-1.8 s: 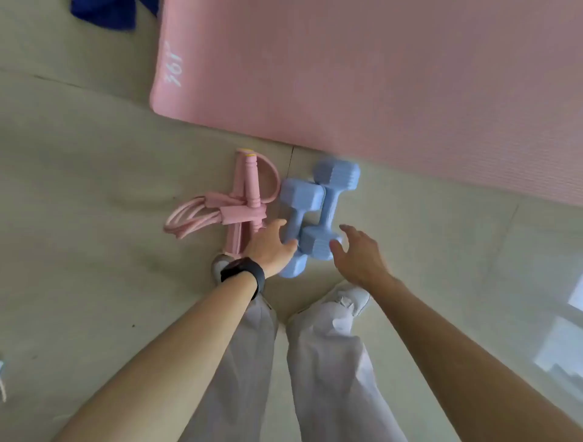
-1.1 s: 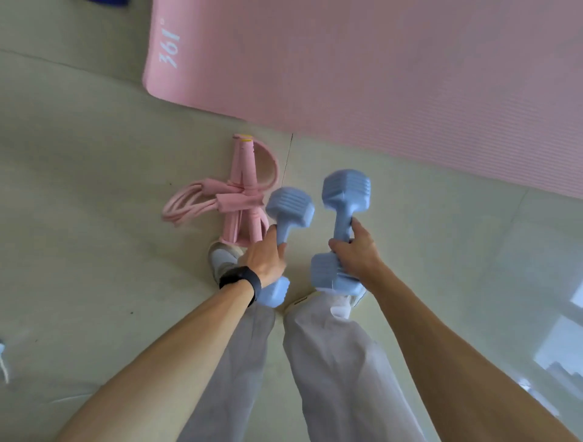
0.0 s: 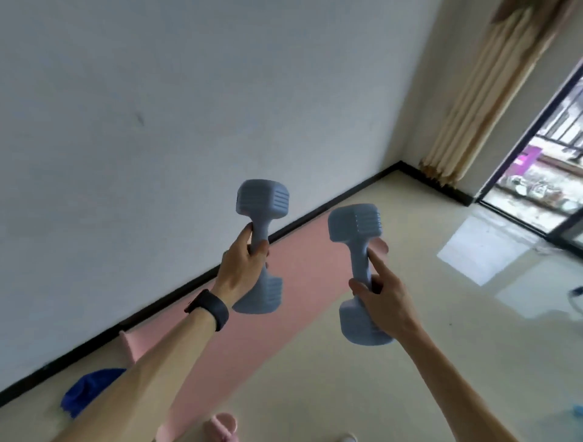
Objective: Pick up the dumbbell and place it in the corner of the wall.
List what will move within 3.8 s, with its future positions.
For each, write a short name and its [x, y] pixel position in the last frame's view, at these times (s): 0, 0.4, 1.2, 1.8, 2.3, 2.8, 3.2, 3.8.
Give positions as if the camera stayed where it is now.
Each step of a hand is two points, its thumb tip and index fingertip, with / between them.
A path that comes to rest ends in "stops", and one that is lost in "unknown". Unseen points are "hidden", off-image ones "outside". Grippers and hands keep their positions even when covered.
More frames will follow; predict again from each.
light blue dumbbell: [260, 246] [401, 191] [496, 132] [514, 110] [500, 120] [487, 137] [479, 151] [453, 186]
light blue dumbbell: [361, 273] [513, 242] outside [573, 126] [550, 126] [526, 140] [504, 162] [469, 192]
left hand: [266, 240]/[267, 240] [412, 186]/[416, 183] [505, 125]/[509, 119] [520, 105]/[524, 105] [505, 116]/[506, 116] [492, 133]/[491, 135] [482, 148]/[481, 150] [456, 183]/[455, 185]
right hand: [354, 281]/[363, 246] [499, 247]/[522, 216] [579, 157]/outside [568, 128]/outside [545, 126]/[554, 120] [522, 141]/[528, 137] [500, 158]/[502, 164] [467, 188]/[466, 194]

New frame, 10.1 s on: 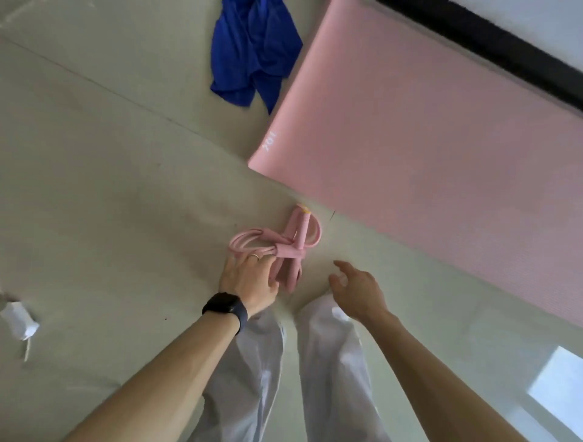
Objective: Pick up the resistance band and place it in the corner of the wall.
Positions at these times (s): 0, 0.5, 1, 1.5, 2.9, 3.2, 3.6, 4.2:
pink pedal resistance band: [287, 248] [293, 248] [298, 244] outside hidden hidden hidden hidden
left hand: [278, 278]/[275, 253] [284, 256]/[286, 239] [272, 245]/[278, 232] unknown
right hand: [333, 275]/[335, 260] [310, 237]/[316, 236] [309, 264]/[311, 258] unknown

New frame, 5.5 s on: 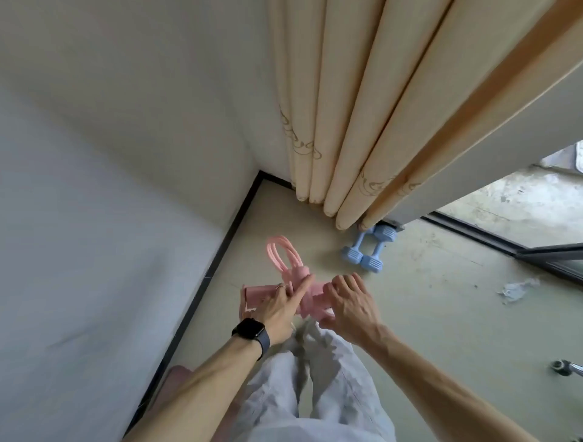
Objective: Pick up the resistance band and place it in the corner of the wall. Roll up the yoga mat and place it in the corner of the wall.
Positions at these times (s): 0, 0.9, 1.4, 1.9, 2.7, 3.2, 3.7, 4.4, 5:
pink pedal resistance band: [296, 290] [312, 235] [307, 245] [308, 246] [321, 231] [322, 232] [322, 232] [322, 232] hidden
left hand: [284, 312]/[313, 271] [296, 240]/[315, 232] [282, 253]/[285, 246] [293, 250]/[291, 241] [304, 238]/[303, 227] [292, 234]/[296, 227] [270, 170]/[273, 161] [71, 255]/[48, 219] outside
right hand: [325, 335]/[331, 303] [324, 257]/[325, 252] [309, 259]/[313, 255] [315, 260]/[322, 259] [328, 248]/[341, 241] [325, 256]/[326, 250] [323, 205]/[324, 194] [190, 187]/[173, 152] outside

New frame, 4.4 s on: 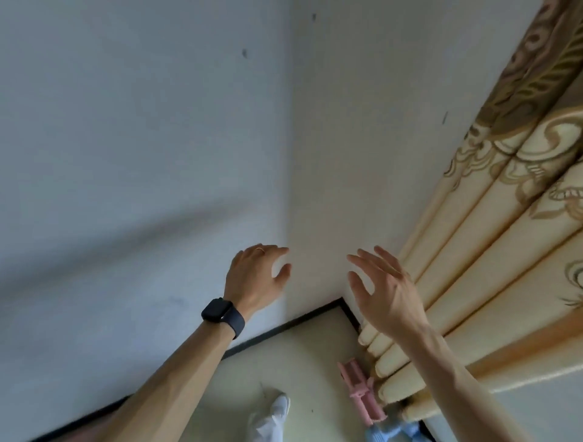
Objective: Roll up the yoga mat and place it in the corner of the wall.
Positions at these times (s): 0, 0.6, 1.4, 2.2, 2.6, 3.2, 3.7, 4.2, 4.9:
pink yoga mat: [87, 430] [87, 430] [87, 430] [87, 430] [87, 430] [87, 430] [87, 430] outside outside
left hand: [287, 264]/[286, 247] outside unknown
right hand: [353, 272]/[351, 256] outside unknown

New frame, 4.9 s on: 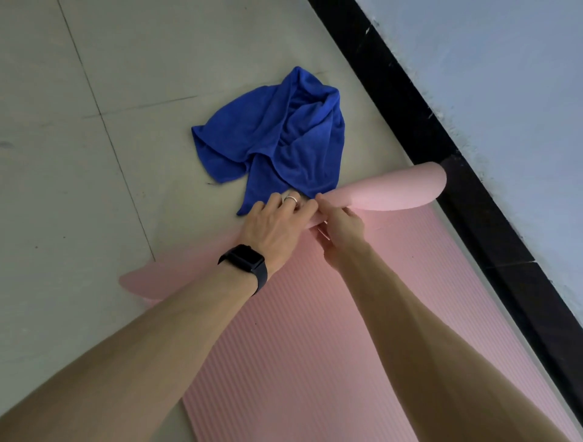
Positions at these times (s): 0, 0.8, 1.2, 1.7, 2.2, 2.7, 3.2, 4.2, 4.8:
pink yoga mat: [319, 305] [342, 333] [355, 373] outside outside outside outside outside outside
left hand: [294, 226]/[306, 203] [336, 270]/[331, 241] [343, 316]/[327, 265] [365, 389]/[334, 327] outside/[371, 377] outside outside outside outside
right hand: [314, 200]/[316, 203] [343, 265]/[347, 238] [372, 295]/[371, 252] [404, 389]/[407, 348] outside/[425, 418] outside outside outside outside

